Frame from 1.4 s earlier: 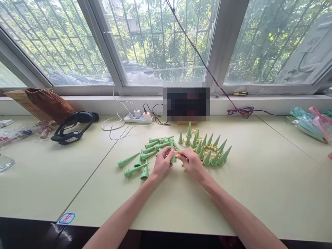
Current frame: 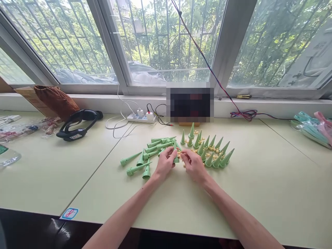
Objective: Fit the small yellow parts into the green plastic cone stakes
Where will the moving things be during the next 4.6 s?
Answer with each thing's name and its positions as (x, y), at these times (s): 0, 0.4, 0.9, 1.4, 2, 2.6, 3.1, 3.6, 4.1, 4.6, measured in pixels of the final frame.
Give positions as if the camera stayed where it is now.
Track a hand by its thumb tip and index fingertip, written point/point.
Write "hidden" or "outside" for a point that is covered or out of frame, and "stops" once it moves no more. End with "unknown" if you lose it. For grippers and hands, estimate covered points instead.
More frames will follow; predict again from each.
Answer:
right hand: (182, 154)/(179, 156) (182, 156)/(178, 156) (182, 157)/(179, 158) (183, 157)/(180, 159) (183, 156)/(183, 162) (184, 155)/(186, 163) (183, 154)/(182, 157) (182, 156)/(178, 157) (182, 156)/(180, 158) (183, 156)/(182, 162)

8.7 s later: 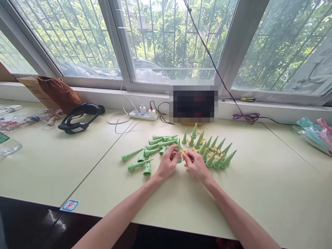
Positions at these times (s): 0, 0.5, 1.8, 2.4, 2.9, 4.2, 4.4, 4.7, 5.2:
left hand: (183, 152)/(182, 151) (182, 156)/(184, 151) (181, 149)/(180, 152) (182, 152)/(182, 153) (183, 154)/(183, 153) (182, 150)/(181, 154) (181, 149)/(180, 153) (178, 151)/(177, 145) (176, 157)/(179, 151)
right hand: (183, 154)/(186, 162) (182, 153)/(189, 162) (183, 155)/(181, 158) (182, 155)/(183, 162) (182, 155)/(186, 163) (182, 155)/(183, 159) (182, 155)/(181, 158) (188, 151)/(184, 153) (188, 153)/(183, 152)

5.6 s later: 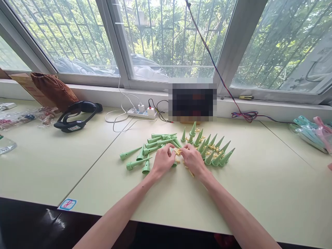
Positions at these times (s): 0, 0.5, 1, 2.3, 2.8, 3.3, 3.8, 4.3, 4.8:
left hand: (174, 151)/(175, 150) (175, 151)/(177, 152) (177, 150)/(178, 152) (177, 153)/(176, 160) (177, 155)/(176, 160) (177, 156)/(178, 155) (177, 154)/(176, 149) (176, 148)/(172, 142) (176, 146)/(174, 142)

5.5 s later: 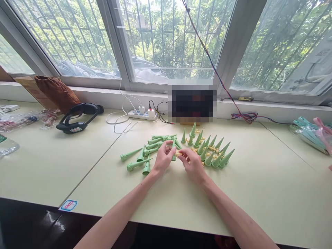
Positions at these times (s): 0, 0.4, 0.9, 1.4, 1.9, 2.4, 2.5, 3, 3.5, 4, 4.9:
right hand: (179, 155)/(177, 154) (179, 155)/(177, 155) (180, 154)/(179, 160) (181, 153)/(182, 163) (179, 156)/(178, 155) (181, 153)/(182, 162) (181, 153)/(182, 161) (180, 155)/(179, 155) (182, 153)/(183, 163) (179, 155)/(178, 154) (182, 153)/(183, 163)

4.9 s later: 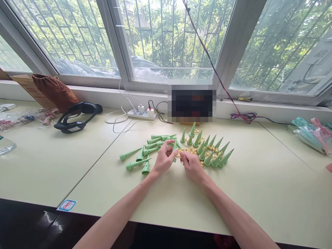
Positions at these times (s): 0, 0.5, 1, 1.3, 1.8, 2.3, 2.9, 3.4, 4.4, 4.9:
green plastic cone stake: (175, 152) (173, 151) (173, 152) (174, 152) (174, 153) (174, 153) (173, 154) (173, 154) (174, 153) (171, 141)
left hand: (179, 148)/(176, 143) (179, 147)/(177, 145) (180, 149)/(178, 153) (181, 151)/(180, 153) (179, 147)/(174, 155) (178, 147)/(172, 156) (179, 148)/(170, 156) (179, 148)/(170, 156) (179, 149)/(169, 156) (176, 141)/(174, 143)
right hand: (181, 153)/(182, 163) (180, 155)/(178, 155) (180, 155)/(179, 158) (181, 155)/(183, 162) (180, 155)/(178, 157) (179, 156)/(178, 157) (179, 156)/(178, 159) (179, 156)/(179, 160) (180, 153)/(184, 163) (179, 151)/(182, 162)

